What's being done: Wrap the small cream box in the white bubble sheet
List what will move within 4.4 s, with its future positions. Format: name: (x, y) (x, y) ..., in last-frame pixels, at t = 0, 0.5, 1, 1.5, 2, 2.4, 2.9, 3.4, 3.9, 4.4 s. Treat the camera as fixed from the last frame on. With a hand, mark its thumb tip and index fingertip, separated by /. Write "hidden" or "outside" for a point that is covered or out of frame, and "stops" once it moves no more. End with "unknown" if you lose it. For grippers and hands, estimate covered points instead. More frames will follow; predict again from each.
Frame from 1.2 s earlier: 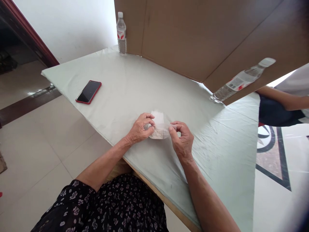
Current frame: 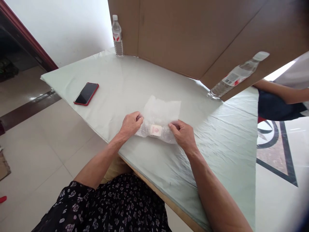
small cream box with red logo: (155, 130) (155, 130) (155, 130) (181, 127) (195, 132) (195, 132) (195, 132) (195, 132) (195, 132) (185, 123)
white bubble wrap sheet: (158, 121) (159, 120) (157, 128) (154, 128) stops
left hand: (140, 119)/(140, 122) (151, 120)/(155, 115) (144, 137)/(144, 131) (146, 141)/(144, 129) (146, 140)/(143, 129) (150, 132)/(149, 127) (144, 133)/(140, 118) (143, 131)/(142, 120) (146, 138)/(145, 124) (147, 138)/(145, 124)
right hand: (169, 124)/(168, 127) (165, 121)/(162, 117) (161, 137)/(158, 134) (178, 131)/(183, 121) (160, 136)/(162, 124) (154, 140)/(158, 127) (154, 140)/(158, 127) (154, 140)/(158, 127) (172, 132)/(171, 126) (178, 126)/(184, 116)

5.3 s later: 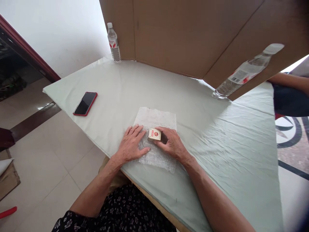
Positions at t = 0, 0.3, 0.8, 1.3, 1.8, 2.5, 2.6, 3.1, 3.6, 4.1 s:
small cream box with red logo: (155, 135) (155, 135) (156, 133) (156, 134) (156, 135) (150, 135) stops
white bubble wrap sheet: (155, 137) (155, 137) (156, 129) (156, 127) stops
left hand: (148, 148)/(147, 131) (144, 155)/(146, 137) (146, 140)/(148, 141) (153, 132)/(149, 134) (153, 132)/(150, 134) (146, 132)/(145, 132) (142, 132)/(142, 130) (136, 133)/(131, 128) (144, 131)/(138, 132) (145, 132)/(139, 134)
right hand: (155, 139)/(153, 128) (157, 140)/(154, 128) (163, 141)/(162, 127) (164, 133)/(165, 136) (163, 133)/(165, 137) (156, 139)/(154, 136) (156, 140)/(153, 135) (156, 138)/(150, 134) stops

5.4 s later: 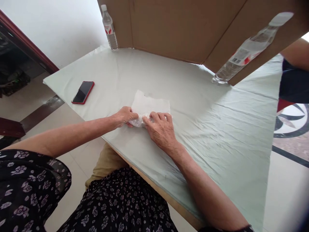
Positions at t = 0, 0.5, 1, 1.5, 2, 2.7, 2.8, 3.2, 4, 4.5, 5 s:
small cream box with red logo: (144, 121) (145, 120) (151, 122) (152, 121) (153, 122) (151, 122) (150, 121) (148, 121) (150, 122) (151, 121) (148, 121)
white bubble wrap sheet: (150, 111) (154, 112) (156, 114) (156, 115) (157, 115) (152, 112) stops
left hand: (138, 118)/(137, 116) (143, 113)/(143, 113) (146, 121)/(150, 120) (147, 121)/(150, 120) (148, 121)/(151, 120) (147, 122)/(151, 123) (146, 122)/(151, 119) (149, 118)/(151, 112) (146, 119)/(151, 110) stops
right hand: (149, 122)/(145, 119) (149, 124)/(146, 120) (167, 120)/(167, 116) (163, 120)/(175, 110) (161, 121)/(171, 111) (150, 114)/(159, 103) (150, 114)/(157, 104) (151, 120)/(151, 106) (156, 119)/(161, 109) (150, 127)/(155, 122) (152, 125)/(149, 122)

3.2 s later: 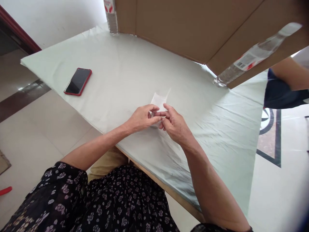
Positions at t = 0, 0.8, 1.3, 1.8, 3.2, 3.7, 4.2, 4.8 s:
white bubble wrap sheet: (159, 109) (160, 111) (161, 110) (159, 110) (159, 113) (159, 111) (161, 110) (160, 116)
left hand: (158, 117)/(159, 111) (154, 118)/(158, 109) (154, 118)/(157, 108) (154, 119)/(157, 108) (155, 118)/(161, 115) (156, 118)/(161, 117) (155, 118)/(163, 116) (155, 117)/(154, 105)
right hand: (161, 119)/(159, 104) (166, 119)/(170, 108) (158, 126)/(163, 121) (161, 125)/(157, 121) (166, 111)/(158, 111) (159, 103)/(164, 100) (161, 101)/(161, 102) (161, 109)/(160, 111)

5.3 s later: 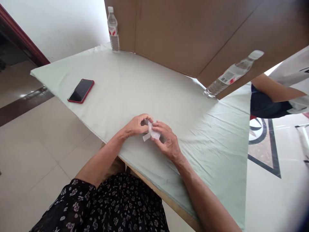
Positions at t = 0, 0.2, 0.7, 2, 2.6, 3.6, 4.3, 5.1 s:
left hand: (147, 128)/(152, 123) (144, 131)/(153, 123) (145, 132)/(153, 121) (151, 128)/(151, 114) (152, 127)/(150, 113) (152, 125)/(156, 122) (152, 125)/(155, 124) (150, 120)/(149, 127)
right hand: (152, 136)/(151, 128) (154, 136)/(150, 129) (157, 132)/(153, 127) (158, 122)/(157, 117) (157, 118)/(155, 114) (153, 125)/(151, 118) (154, 119)/(152, 121) (154, 123)/(150, 124)

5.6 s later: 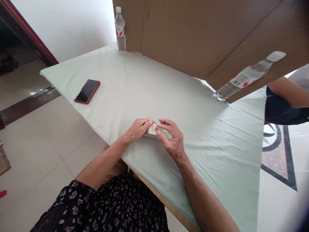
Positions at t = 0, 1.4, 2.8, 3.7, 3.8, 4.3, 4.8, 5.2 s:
left hand: (154, 121)/(153, 130) (147, 123)/(151, 120) (149, 123)/(153, 121) (154, 126)/(151, 115) (154, 128)/(151, 115) (155, 131)/(158, 120) (156, 133)/(160, 121) (154, 135)/(161, 120)
right hand: (158, 130)/(155, 125) (155, 135)/(158, 119) (157, 134)/(159, 120) (158, 133)/(162, 118) (157, 134)/(160, 120) (158, 133)/(158, 126) (160, 129)/(157, 129) (164, 128)/(162, 128)

